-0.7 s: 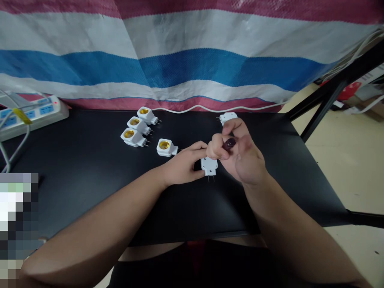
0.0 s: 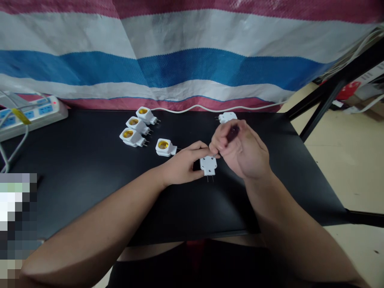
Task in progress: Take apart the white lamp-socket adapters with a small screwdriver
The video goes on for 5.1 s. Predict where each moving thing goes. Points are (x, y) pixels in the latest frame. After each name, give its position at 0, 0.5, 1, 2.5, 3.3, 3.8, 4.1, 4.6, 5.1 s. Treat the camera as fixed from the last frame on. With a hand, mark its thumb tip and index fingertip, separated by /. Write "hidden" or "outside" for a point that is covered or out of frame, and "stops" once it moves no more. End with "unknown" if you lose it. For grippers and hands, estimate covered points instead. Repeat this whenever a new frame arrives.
small screwdriver with dark purple handle: (231, 134) (238, 141) (220, 141) (230, 140) (233, 140) (230, 138) (223, 142) (226, 135) (223, 137)
left hand: (206, 171)/(222, 159) (206, 171)/(223, 159) (205, 172)/(219, 161) (206, 171)/(218, 163) (206, 172)/(215, 165) (206, 172)/(218, 163) (206, 172)/(213, 165) (206, 172)/(218, 163) (207, 173)/(221, 160)
right hand: (243, 115)/(224, 134) (261, 109)/(230, 142) (226, 135)/(220, 140) (244, 122)/(224, 131) (243, 118)/(222, 138) (244, 121)/(221, 127) (232, 125)/(220, 135) (226, 131)/(231, 138) (237, 119)/(219, 134)

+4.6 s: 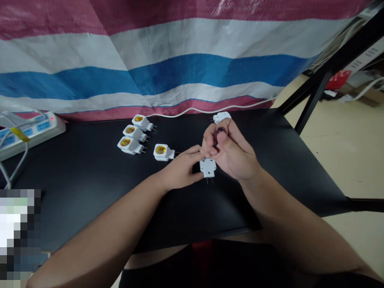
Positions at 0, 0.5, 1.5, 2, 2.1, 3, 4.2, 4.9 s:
small screwdriver with dark purple handle: (218, 136) (216, 138) (228, 145) (221, 142) (220, 142) (217, 139) (225, 148) (225, 156)
right hand: (218, 133)/(225, 139) (227, 120)/(213, 136) (246, 115)/(224, 151) (230, 126)/(221, 137) (227, 126)/(223, 136) (225, 130)/(222, 131) (227, 132)/(228, 144) (203, 157)/(223, 157)

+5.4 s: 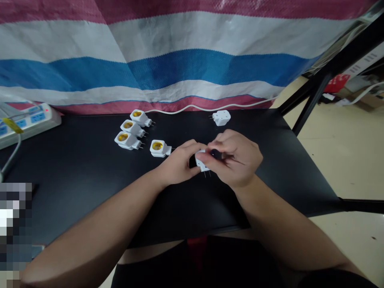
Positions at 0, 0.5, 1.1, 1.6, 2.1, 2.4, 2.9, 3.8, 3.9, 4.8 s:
small screwdriver with dark purple handle: (215, 154) (217, 149) (216, 147) (213, 154) (214, 152) (212, 152) (210, 150) (210, 152) (216, 146) (226, 150)
right hand: (195, 153)/(212, 156) (222, 144)/(211, 143) (218, 148)/(218, 145) (217, 157)/(211, 158) (219, 146)/(210, 164) (217, 156)/(213, 153) (218, 138)/(210, 145) (219, 138)/(210, 150) (223, 131)/(211, 155) (239, 132)/(222, 162)

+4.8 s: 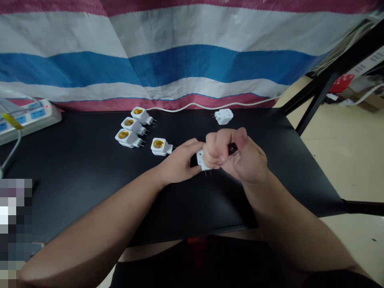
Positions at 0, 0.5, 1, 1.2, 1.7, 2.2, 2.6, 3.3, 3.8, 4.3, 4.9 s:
small screwdriver with dark purple handle: (231, 149) (223, 153) (221, 151) (226, 147) (226, 145) (224, 154) (219, 153) (230, 149) (230, 152) (232, 151) (216, 136)
white lamp-socket adapter: (202, 160) (203, 160) (204, 161) (204, 161) (204, 161) (202, 161) (203, 162) (204, 159) (204, 159) (203, 160) (202, 147)
left hand: (208, 166)/(211, 157) (205, 166)/(213, 155) (204, 165)/(212, 157) (205, 166)/(211, 157) (205, 166)/(211, 157) (206, 166)/(210, 161) (204, 166)/(208, 160) (204, 167)/(211, 157) (204, 166)/(213, 156) (207, 167)/(213, 156) (202, 159)/(215, 146)
right hand: (246, 130)/(225, 161) (234, 134)/(210, 157) (238, 125)/(229, 146) (244, 126)/(221, 156) (235, 123)/(226, 149) (230, 136)/(216, 165) (228, 148)/(220, 158) (273, 126)/(235, 153) (247, 132)/(234, 147) (258, 117)/(208, 139) (208, 139)/(206, 138)

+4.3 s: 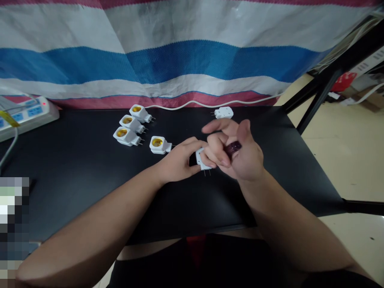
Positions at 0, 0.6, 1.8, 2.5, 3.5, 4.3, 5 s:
small screwdriver with dark purple handle: (230, 150) (215, 135) (207, 142) stops
white lamp-socket adapter: (202, 159) (201, 146) (196, 139) (193, 136) (191, 132) (197, 141) (196, 135)
white adapter back cover: hidden hidden (208, 135) (214, 133) (199, 161) stops
left hand: (206, 166)/(212, 155) (201, 158)/(214, 145) (202, 152)/(201, 132) (201, 144)/(196, 129) (192, 144)/(191, 120) (203, 150)/(195, 138) (200, 149)/(190, 136)
right hand: (258, 114)/(207, 137) (207, 138)/(205, 136) (203, 151)/(200, 134) (201, 143)/(204, 135) (197, 165)/(193, 152) (206, 144)/(201, 139) (201, 144)/(207, 140)

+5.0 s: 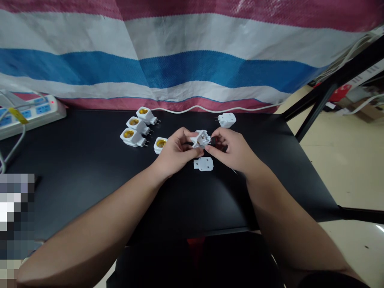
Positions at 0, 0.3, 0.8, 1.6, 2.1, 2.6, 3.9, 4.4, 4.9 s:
left hand: (205, 153)/(195, 140) (206, 156)/(202, 139) (206, 155)/(201, 137) (206, 155)/(198, 137) (206, 155)/(199, 137) (206, 153)/(197, 137) (205, 156)/(203, 140) (205, 154)/(201, 137) (206, 151)/(197, 137)
right hand: (205, 148)/(211, 144) (209, 142)/(210, 140) (208, 142)/(206, 139) (206, 140)/(207, 140) (208, 142)/(207, 143) (205, 141)/(202, 139) (216, 148)/(211, 146) (212, 137)/(213, 137) (206, 145)/(209, 144)

